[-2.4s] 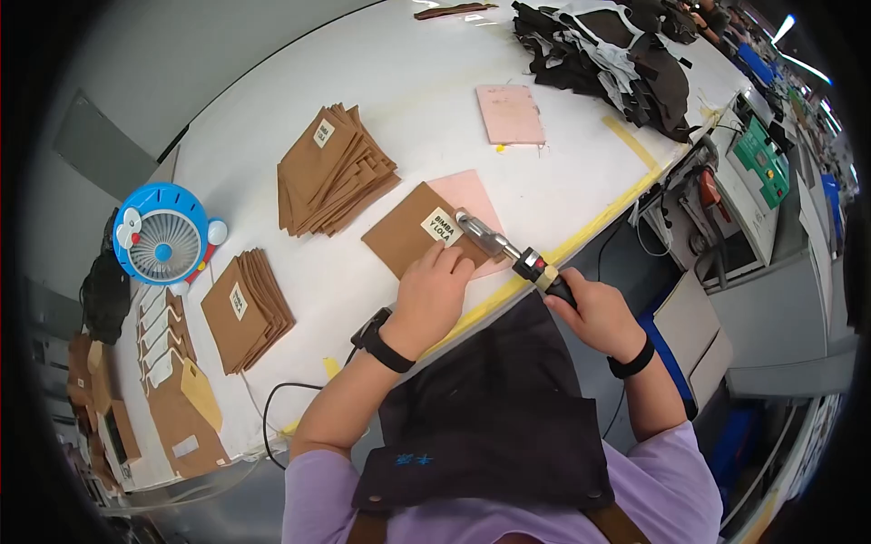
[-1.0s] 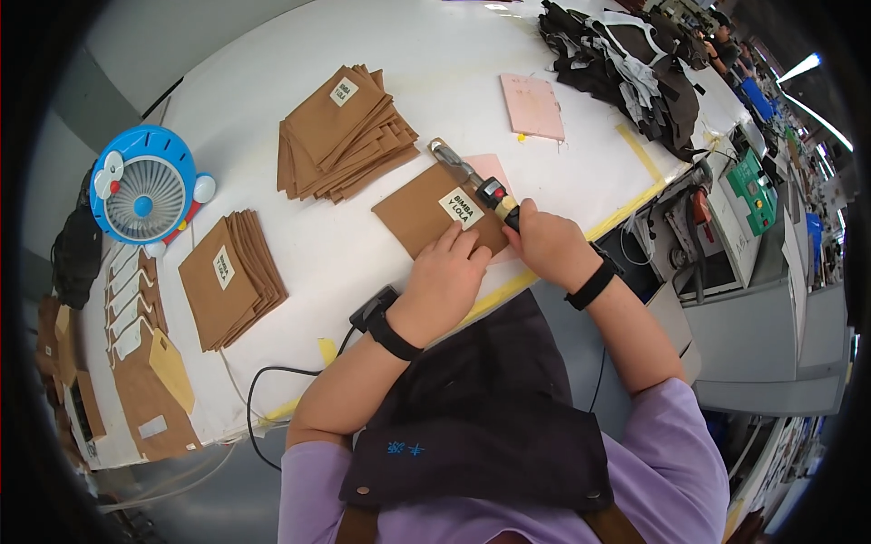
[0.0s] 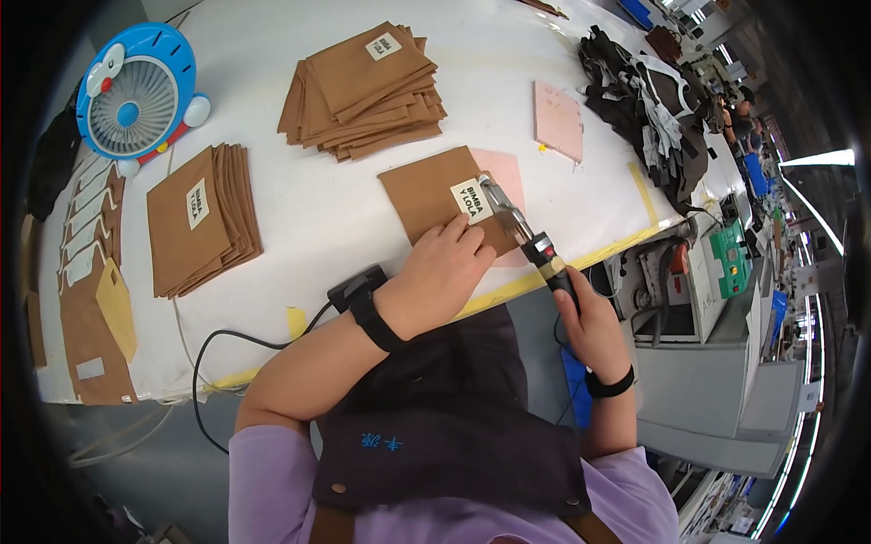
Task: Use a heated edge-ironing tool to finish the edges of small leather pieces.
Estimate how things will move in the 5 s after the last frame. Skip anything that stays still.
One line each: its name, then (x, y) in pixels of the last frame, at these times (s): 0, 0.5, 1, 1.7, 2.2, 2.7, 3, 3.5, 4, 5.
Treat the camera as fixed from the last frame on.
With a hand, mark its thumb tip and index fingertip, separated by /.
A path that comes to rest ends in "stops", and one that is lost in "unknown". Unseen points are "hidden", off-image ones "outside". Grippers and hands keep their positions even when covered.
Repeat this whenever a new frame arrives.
heated edge-ironing tool: (533, 243) (532, 241) (534, 249) (514, 214) (509, 207) (536, 254) (509, 198) (548, 293) (509, 201) (515, 181)
left hand: (473, 269)/(476, 256) (473, 271)/(477, 257) (471, 275)/(476, 257) (471, 274)/(475, 258) (473, 274)/(478, 256) (468, 275)/(474, 257) (471, 275)/(477, 256) (468, 272)/(473, 255) (472, 272)/(478, 255) (494, 282)/(501, 230)
right hand: (559, 294)/(566, 261) (556, 288)/(564, 265) (558, 300)/(566, 275) (542, 267)/(550, 245) (534, 258)/(543, 241) (557, 303)/(567, 279) (534, 250)/(543, 231) (566, 342)/(577, 315) (534, 253)/(543, 239) (533, 217)/(518, 224)

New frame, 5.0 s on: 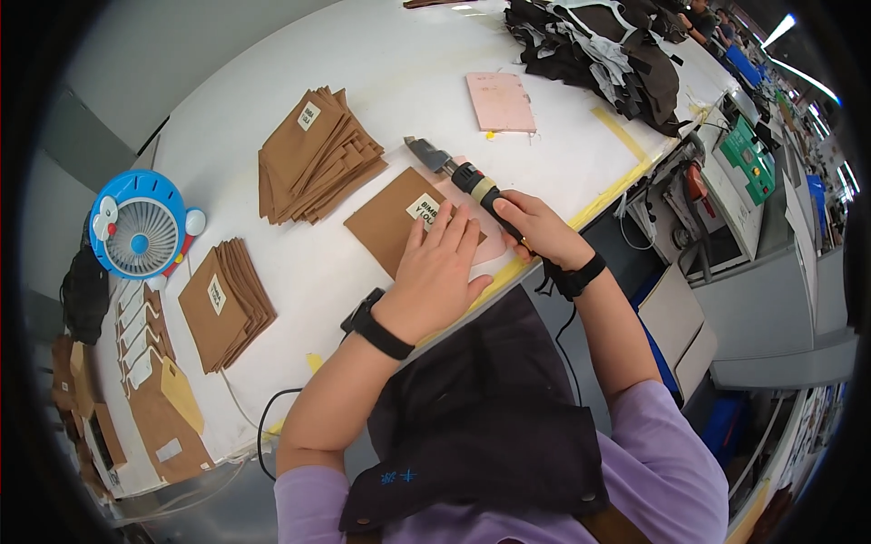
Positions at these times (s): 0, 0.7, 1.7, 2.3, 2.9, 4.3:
heated edge-ironing tool: (465, 177) (462, 172) (502, 240) (458, 188) (518, 254) (468, 190)
brown labelled leather piece: (406, 222) (399, 226) (416, 229) (416, 229) (410, 227) (210, 313)
left hand: (480, 278)/(468, 228) (488, 278)/(473, 220) (391, 230)/(363, 192) (388, 234)/(363, 197) (390, 233)/(358, 192) (266, 204)/(258, 191)
right hand: (494, 203)/(488, 214) (495, 201)/(484, 205) (538, 288)/(544, 248) (496, 225)/(499, 195) (551, 298)/(555, 259) (502, 227)/(504, 212)

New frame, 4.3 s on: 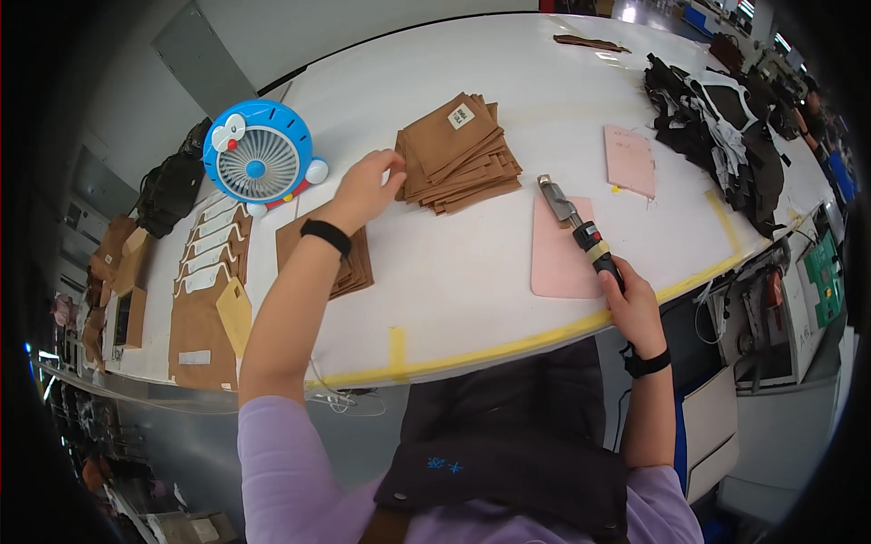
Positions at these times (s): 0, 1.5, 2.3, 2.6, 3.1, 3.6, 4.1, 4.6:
heated edge-ironing tool: (584, 233) (614, 292) (598, 275) (584, 243) (582, 235) (582, 226) (588, 234) (626, 316)
brown labelled leather piece: (445, 135) (536, 243) stops
left hand: (397, 179)/(393, 165) (530, 304)/(535, 290) (543, 303)/(545, 278) (543, 300)/(544, 278) (544, 301)/(543, 281) (544, 300)/(544, 280) (543, 303)/(543, 282) (542, 297)/(544, 275)
right hand: (603, 276)/(608, 263) (629, 344)/(638, 317) (612, 320)/(628, 321) (599, 289)/(619, 290) (599, 278)/(618, 281) (599, 268)/(617, 278) (606, 275)/(622, 289) (634, 361)/(652, 359)

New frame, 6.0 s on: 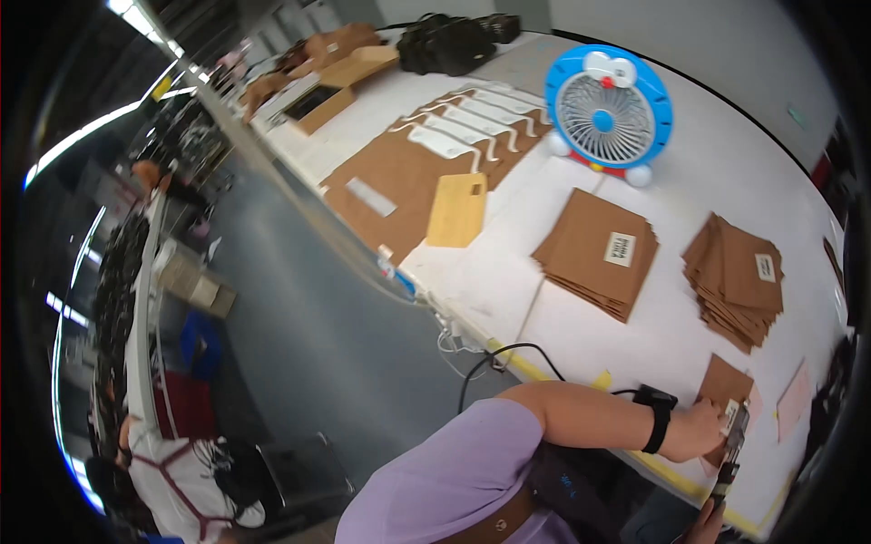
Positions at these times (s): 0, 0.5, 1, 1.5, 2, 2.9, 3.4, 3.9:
heated edge-ironing tool: (727, 471) (735, 457) (716, 464) (728, 432) (702, 485) (702, 480) (725, 439) (720, 445)
brown labelled leather piece: (721, 401) (722, 392) (712, 384) stops
left hand: (696, 441)/(700, 432) (697, 443)/(702, 432) (681, 436)/(694, 421) stops
right hand: (712, 493)/(719, 489) (720, 474)/(728, 476) (696, 500)/(699, 510) (713, 465)/(716, 479) (677, 518)/(684, 529) (678, 516)/(683, 526) (704, 479)/(705, 490) (698, 484)/(702, 494)

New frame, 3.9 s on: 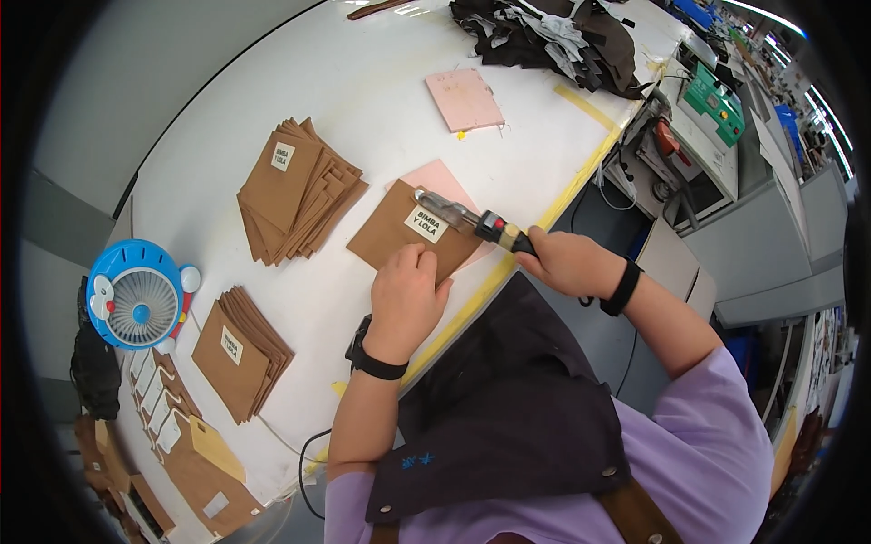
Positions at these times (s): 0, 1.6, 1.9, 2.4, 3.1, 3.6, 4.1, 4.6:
heated edge-ironing tool: (485, 224) (539, 248) (517, 212) (497, 222) (475, 166) stops
brown labelled leather piece: (410, 231) (402, 237) (405, 227) (416, 238) (361, 305) (225, 355) stops
brown labelled leather piece: (279, 178) (279, 178) (279, 178) (279, 178) (279, 178) (279, 178) (274, 174) (326, 194)
left hand: (444, 282)/(431, 260) (469, 282)/(448, 232) (491, 278)/(480, 224) (396, 263)/(385, 237) (323, 301)/(318, 295) (203, 323)/(195, 311) (303, 209)/(289, 198) (362, 202)/(359, 196)
right hand: (519, 259)/(539, 248) (579, 278)/(595, 285) (550, 249)/(561, 252) (532, 254)/(550, 245) (502, 190)/(509, 210) stops

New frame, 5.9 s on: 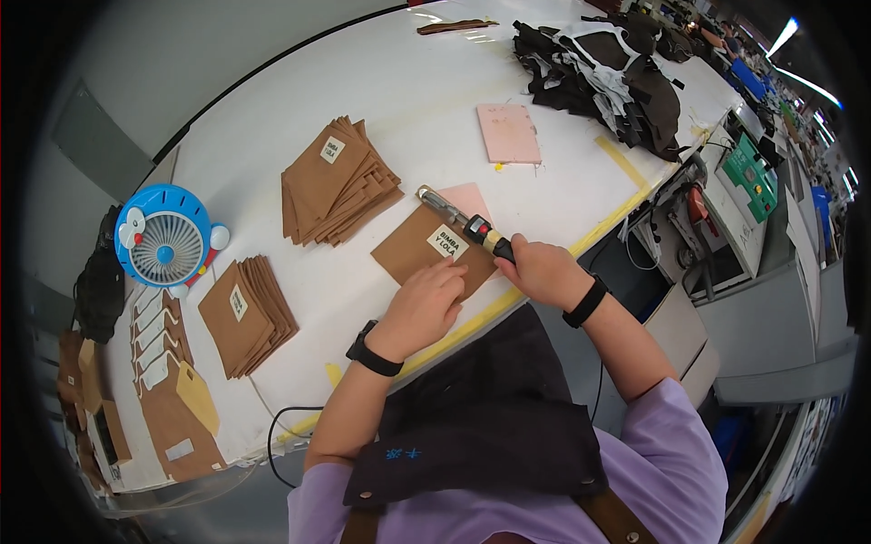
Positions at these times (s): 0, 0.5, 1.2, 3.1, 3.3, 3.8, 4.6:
heated edge-ironing tool: (474, 227) (472, 230) (503, 247) (479, 225) (516, 255) (541, 278) (489, 233)
right hand: (501, 263)/(522, 255) (502, 269)/(524, 262) (530, 283)/(553, 276) (511, 258)/(534, 255) (543, 291)/(565, 281) (566, 321)/(591, 311) (518, 271)/(542, 261)

